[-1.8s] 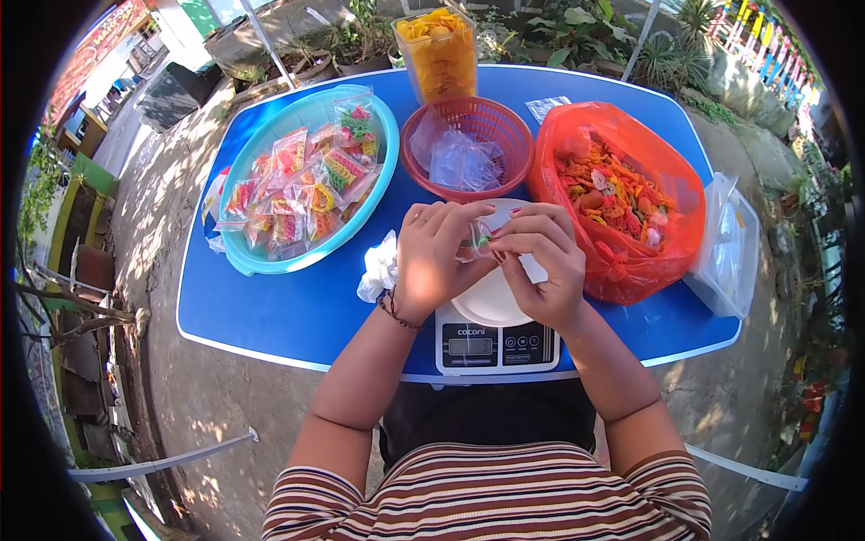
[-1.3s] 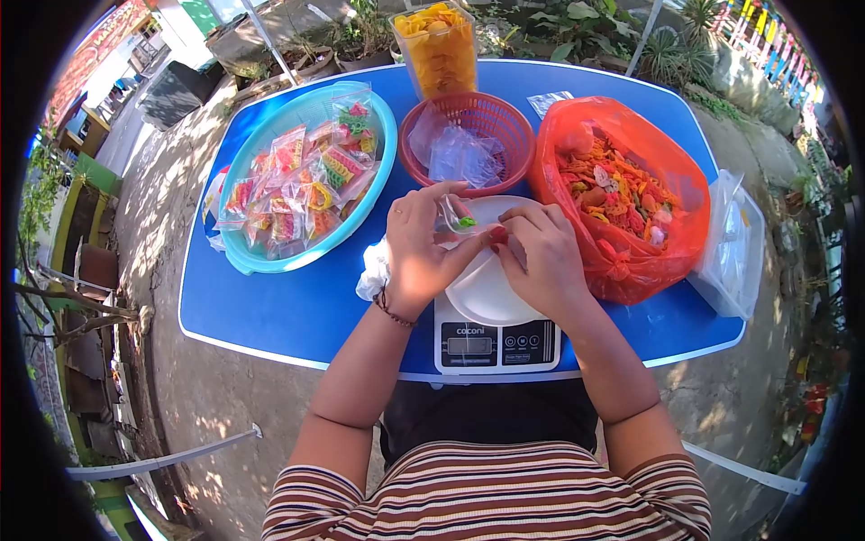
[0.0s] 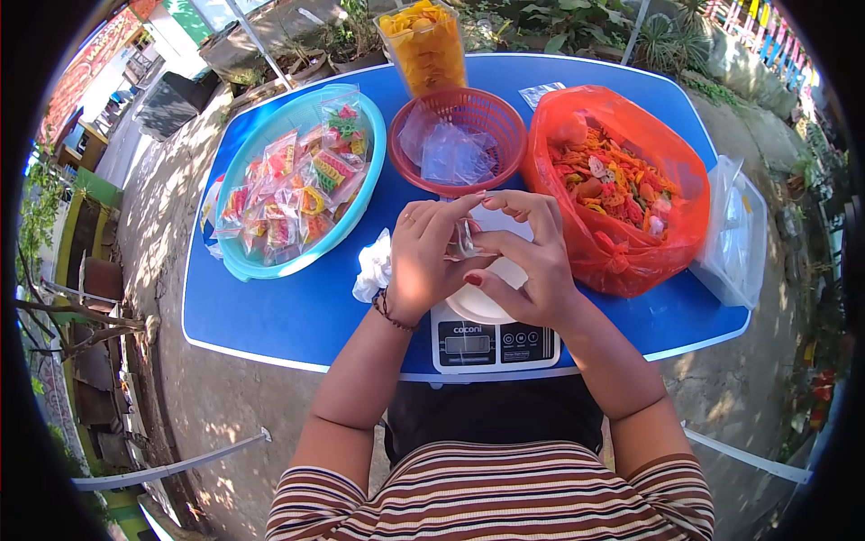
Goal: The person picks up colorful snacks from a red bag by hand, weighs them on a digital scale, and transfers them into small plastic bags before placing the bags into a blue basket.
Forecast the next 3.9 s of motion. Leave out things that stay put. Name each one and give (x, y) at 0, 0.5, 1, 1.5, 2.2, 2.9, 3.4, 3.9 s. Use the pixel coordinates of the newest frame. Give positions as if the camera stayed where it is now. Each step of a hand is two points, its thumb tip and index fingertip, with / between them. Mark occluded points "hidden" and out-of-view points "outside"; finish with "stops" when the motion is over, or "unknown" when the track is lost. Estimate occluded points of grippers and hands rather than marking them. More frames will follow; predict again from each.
small clear plastic snack bag: (465, 239) (487, 219) (499, 235) (491, 231) (406, 206) (326, 174) stops
green spiral snack: hidden (488, 226) (501, 240) (490, 240) (391, 216) hidden hidden hidden
left hand: (490, 250)/(481, 196) (472, 226)/(472, 208) (471, 219)/(468, 210) (466, 221)/(457, 214) (364, 217)/(356, 207) (411, 218)/(407, 166) (573, 229)/(598, 186) (604, 167)/(608, 155)
right hand: (483, 257)/(479, 245) (508, 219)/(512, 188) (517, 222)/(518, 220) (501, 228)/(510, 203) (415, 220)/(412, 206) (431, 210)/(412, 157) (649, 181)/(640, 156) (631, 184)/(630, 154)

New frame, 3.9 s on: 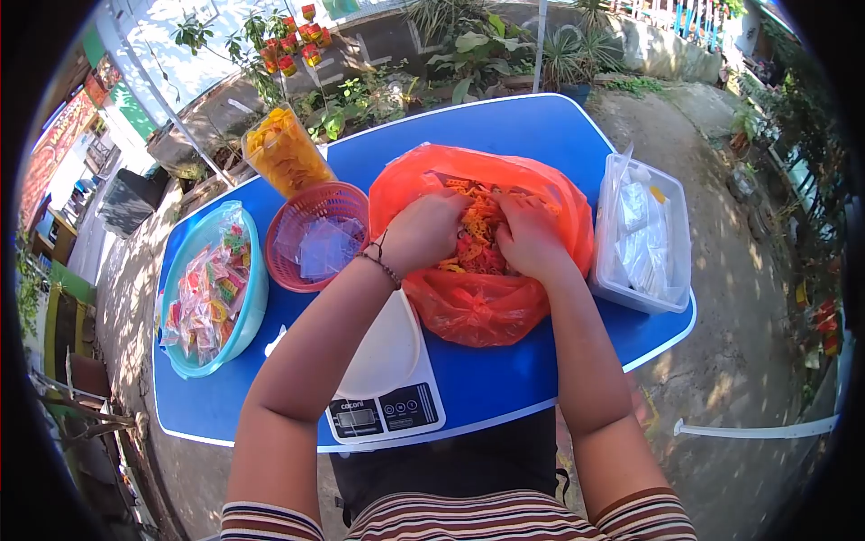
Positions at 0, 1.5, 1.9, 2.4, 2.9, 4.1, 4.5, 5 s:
yellow spiral snack: hidden hidden (421, 222) (347, 323) hidden hidden hidden hidden
orange spiral snack: hidden hidden (448, 234) (374, 322) (387, 340) stops
left hand: (457, 223)/(466, 207) (473, 206)/(476, 198) (399, 210)/(402, 201) (340, 303)/(337, 293) (430, 256)/(438, 240) (438, 263)/(446, 241) stops
right hand: (500, 227)/(495, 196) (511, 220)/(505, 206) (459, 245)/(442, 203) (380, 338)/(365, 314) (505, 230)/(501, 208) (498, 236)/(491, 214) (484, 244)/(467, 227) (491, 240)/(480, 230)

